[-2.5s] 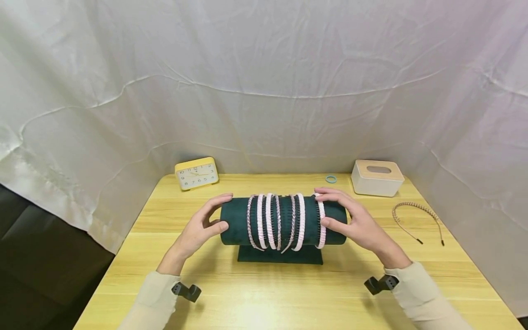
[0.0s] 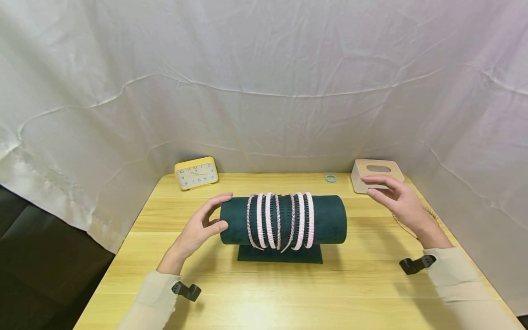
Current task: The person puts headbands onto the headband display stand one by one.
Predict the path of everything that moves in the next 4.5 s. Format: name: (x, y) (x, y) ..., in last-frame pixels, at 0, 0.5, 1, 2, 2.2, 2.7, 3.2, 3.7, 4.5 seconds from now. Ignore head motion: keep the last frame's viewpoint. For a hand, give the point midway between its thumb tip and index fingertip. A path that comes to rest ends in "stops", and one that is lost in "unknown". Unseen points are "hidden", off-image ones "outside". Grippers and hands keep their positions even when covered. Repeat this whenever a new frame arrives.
mauve braided toothed headband: (431, 212) (431, 212) (431, 212) (407, 207) (402, 209) (395, 209) stops
right hand: (367, 187) (389, 191) (399, 203) (387, 215) (381, 216) (389, 209) (408, 206) (413, 215) (412, 216)

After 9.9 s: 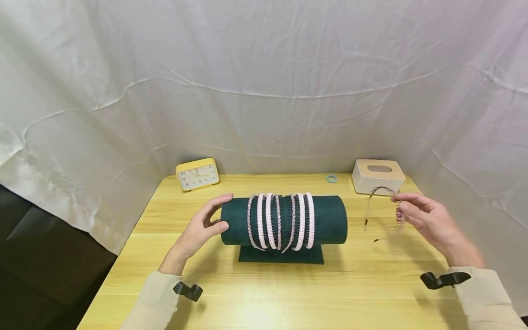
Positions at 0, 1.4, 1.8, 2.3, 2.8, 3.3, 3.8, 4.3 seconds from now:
mauve braided toothed headband: (394, 194) (352, 212) (353, 215) (355, 217) (344, 215) (343, 215) (333, 216) hidden
right hand: (398, 203) (351, 210) (347, 212) (347, 207) (343, 212) (343, 210) (333, 209) unknown

